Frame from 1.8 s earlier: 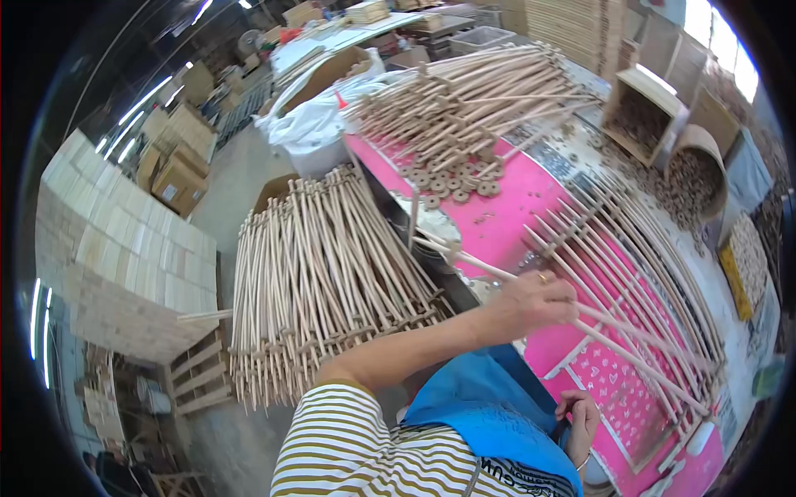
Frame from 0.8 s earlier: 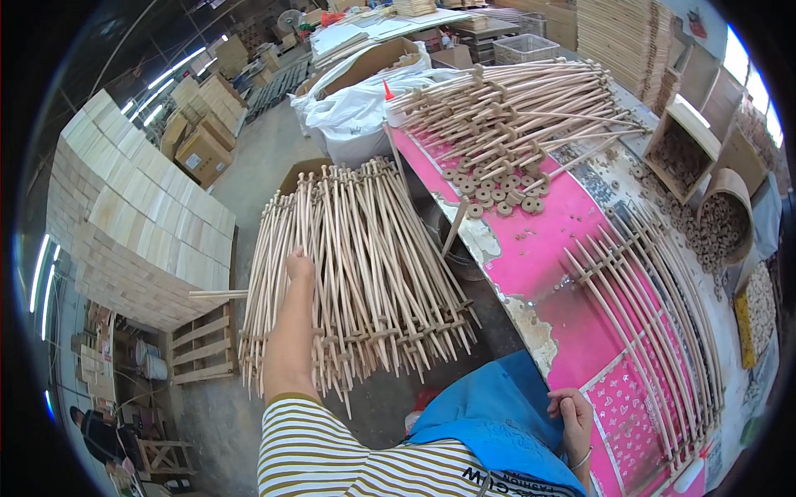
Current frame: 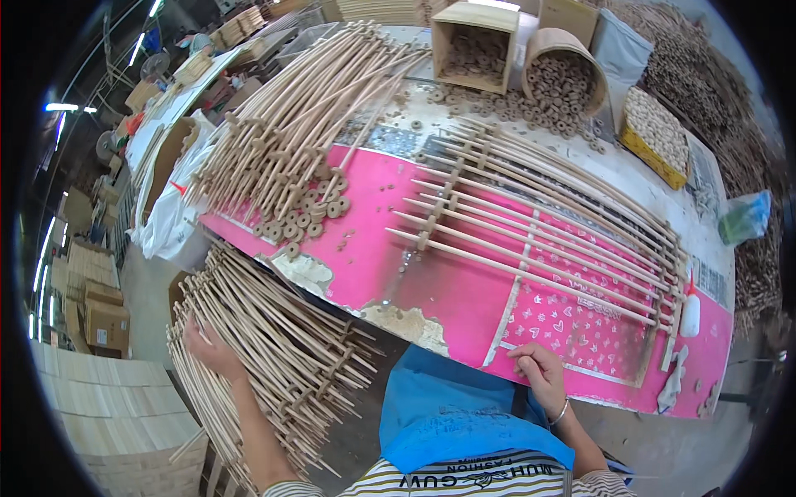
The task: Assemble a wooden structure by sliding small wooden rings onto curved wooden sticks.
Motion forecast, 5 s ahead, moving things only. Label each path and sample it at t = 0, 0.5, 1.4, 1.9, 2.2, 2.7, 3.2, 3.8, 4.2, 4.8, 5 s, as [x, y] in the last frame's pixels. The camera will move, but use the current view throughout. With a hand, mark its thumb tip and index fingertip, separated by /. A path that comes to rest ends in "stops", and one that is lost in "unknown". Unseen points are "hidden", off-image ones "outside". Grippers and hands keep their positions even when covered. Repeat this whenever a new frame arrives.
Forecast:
pair of wooden sticks with rings: [529, 266] [552, 278] [521, 278] [163, 361] [188, 379] [213, 364] hidden hidden hidden hidden hidden
pair of wooden sticks with rings: [535, 242] [535, 242] [535, 242] [535, 242] [535, 242] [535, 242] [535, 242] [558, 253] [558, 257] [179, 309] [164, 338]
left hand: [204, 325]/[192, 315] [498, 285]/[510, 266] [479, 282]/[485, 272] [179, 387]/[173, 381] [203, 397]/[199, 400] [224, 371]/[220, 374] [221, 298]/[214, 290] [512, 248]/[531, 232] [509, 246]/[540, 241] [192, 329]/[173, 301] [190, 372]/[175, 357]
right hand: [521, 359]/[511, 358] [498, 361]/[493, 355] [509, 358]/[503, 355] [520, 350]/[512, 352] [519, 349]/[513, 352] [523, 356]/[517, 356] [512, 362]/[507, 358] [498, 365]/[492, 359] [498, 360]/[492, 354] [516, 354]/[512, 353] [516, 351]/[511, 351]

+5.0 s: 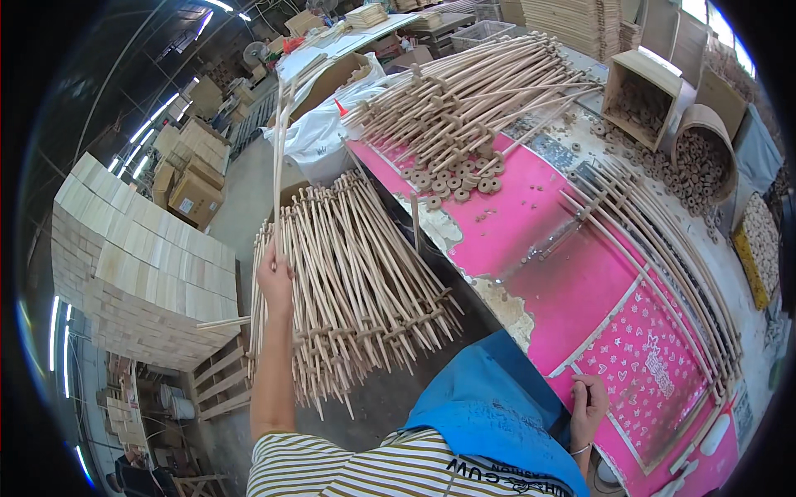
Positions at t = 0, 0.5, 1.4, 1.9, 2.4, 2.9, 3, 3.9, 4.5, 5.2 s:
pair of wooden sticks with rings: [277, 217] [321, 259] [357, 251] hidden hidden hidden hidden hidden hidden hidden
pair of wooden sticks with rings: [655, 271] [655, 271] [655, 271] [655, 271] [647, 297] [616, 262] [583, 248] [310, 252] [337, 248] hidden
left hand: [284, 256]/[277, 238] [331, 284]/[321, 269] [366, 269]/[346, 253] [601, 282]/[623, 266] [628, 280]/[639, 271] [597, 266]/[604, 256] [553, 255]/[559, 245] [311, 277]/[311, 280] [341, 279]/[338, 265] [582, 257]/[604, 241]
right hand: [580, 383]/[575, 380] [581, 385]/[576, 384] [578, 389]/[577, 386] [566, 389]/[565, 383] [565, 389]/[565, 382] [574, 387]/[573, 383] [576, 386]/[574, 383] [579, 384]/[574, 382] [582, 390]/[579, 388] [565, 386]/[566, 380]

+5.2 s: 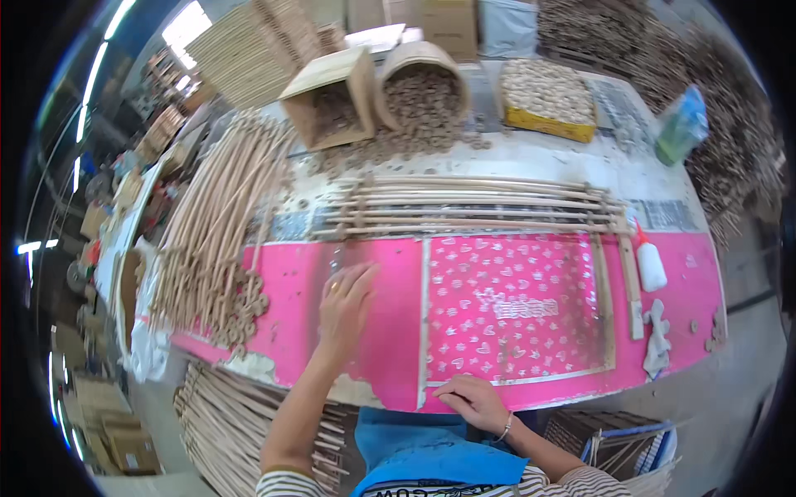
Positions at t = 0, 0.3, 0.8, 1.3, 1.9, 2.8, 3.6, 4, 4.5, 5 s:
pair of wooden sticks with rings: [466, 225] [493, 222] [482, 230] [188, 406] [231, 450] hidden hidden hidden hidden hidden
pair of wooden sticks with rings: [466, 207] [466, 207] [466, 207] [466, 207] [466, 207] [466, 207] [497, 214] [382, 235] [187, 465] [231, 479]
left hand: [362, 298]/[364, 272] [440, 239]/[447, 218] [435, 239]/[435, 231] [204, 420]/[199, 411] [232, 464]/[232, 462] [382, 263]/[387, 239] [437, 226]/[445, 210] [346, 258]/[356, 231] [206, 482]/[194, 474] [240, 486]/[236, 486]
right hand: [448, 397]/[443, 393] [440, 401]/[434, 396] [438, 399]/[432, 394] [460, 382]/[455, 383] [465, 378]/[462, 380] [443, 401]/[439, 397] [442, 404]/[435, 398] [458, 388]/[454, 386] [464, 376]/[460, 377] [461, 381]/[458, 380]

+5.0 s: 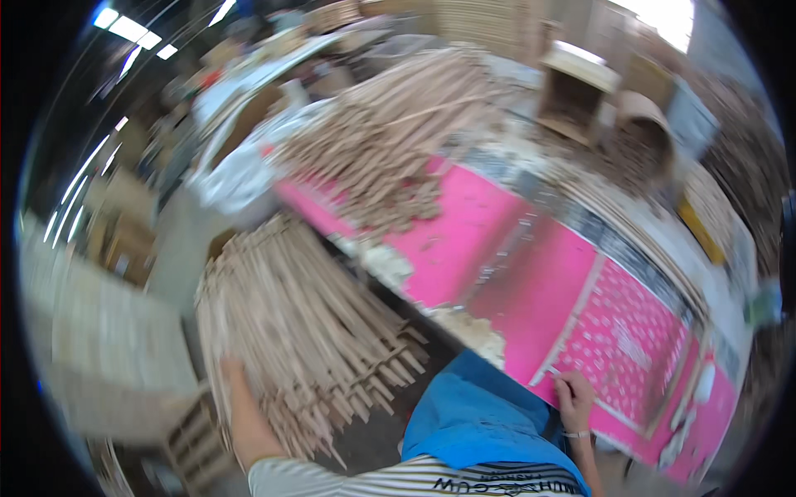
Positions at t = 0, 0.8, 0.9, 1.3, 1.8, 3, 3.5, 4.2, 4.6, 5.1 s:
small bunch of wooden sticks with rings: [634, 242] [634, 242] [634, 242] [643, 251] [651, 262] [630, 226] [199, 251] hidden hidden hidden
white cloth glove: [675, 437] [675, 437] [675, 437] [675, 437] [675, 437] [675, 437] [675, 437] [675, 437] [685, 430] [663, 401]
left hand: [234, 352]/[229, 350] [565, 220]/[580, 200] [595, 224]/[612, 207] [606, 234]/[617, 217] [601, 234]/[607, 217] [585, 216]/[586, 204] [204, 296]/[198, 292] [259, 310]/[258, 308] [335, 228]/[331, 219] [490, 313]/[498, 297]
right hand: [562, 382]/[559, 380] [547, 390]/[545, 383] [546, 390]/[545, 383] [543, 393]/[540, 385] [541, 392]/[538, 386] [548, 387]/[546, 381] [567, 374]/[561, 374] [612, 363]/[613, 359] [682, 434]/[698, 431] [651, 414]/[664, 407]

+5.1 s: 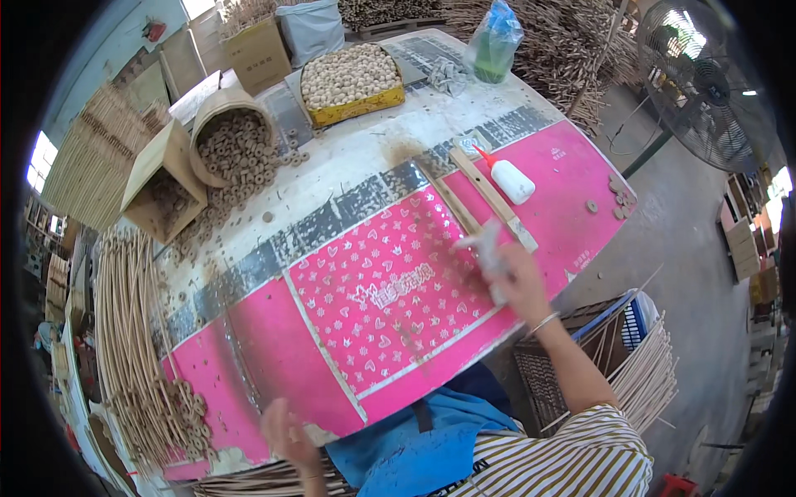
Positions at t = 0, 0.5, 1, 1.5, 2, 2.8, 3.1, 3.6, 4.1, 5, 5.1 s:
white cloth glove: [488, 256] [389, 147] [462, 248] [418, 167] [279, 359] [234, 340] [280, 429] [530, 246] [549, 259] [559, 269] [559, 269]
left hand: [288, 422]/[276, 409] [327, 402]/[323, 387] [334, 403]/[331, 387] [313, 403]/[304, 388] [242, 437]/[232, 427] [246, 438]/[234, 430] [246, 435]/[231, 427] [262, 385]/[251, 369] [381, 337]/[385, 320] [434, 317]/[437, 299] [428, 315]/[433, 297]
right hand: [493, 276]/[495, 257] [405, 161]/[400, 154] [475, 255]/[469, 247] [437, 184]/[432, 174] [296, 366]/[290, 356] [247, 346]/[242, 338] [295, 425]/[283, 419] [535, 256]/[539, 243] [549, 264]/[545, 260] [583, 406]/[594, 427] [585, 408]/[596, 428]

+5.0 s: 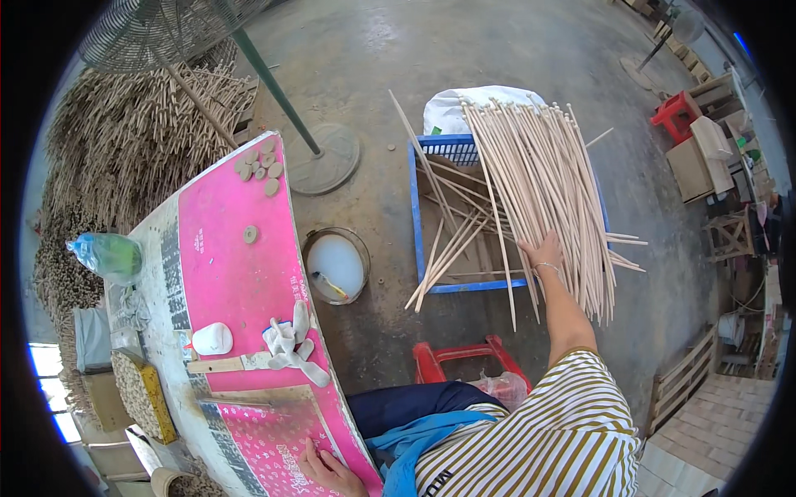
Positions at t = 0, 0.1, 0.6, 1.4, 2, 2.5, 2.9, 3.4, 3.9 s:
bundle of ball-tipped wooden sticks: [522, 205] [522, 205] [515, 212] [508, 207] [504, 214] [467, 220] [355, 252] [282, 469] [321, 482]
left hand: [322, 452]/[308, 443] [321, 455]/[307, 444] [320, 451]/[305, 441] [320, 451]/[307, 441] [319, 451]/[306, 440] [317, 450]/[305, 438] [319, 458]/[221, 417] outside outside
right hand: [519, 243]/[552, 232] [522, 242]/[554, 232] [509, 237]/[540, 231] [508, 251]/[528, 223] [510, 216]/[483, 197] [464, 223]/[446, 203] [340, 358]/[312, 299] outside [352, 473]/[334, 468]

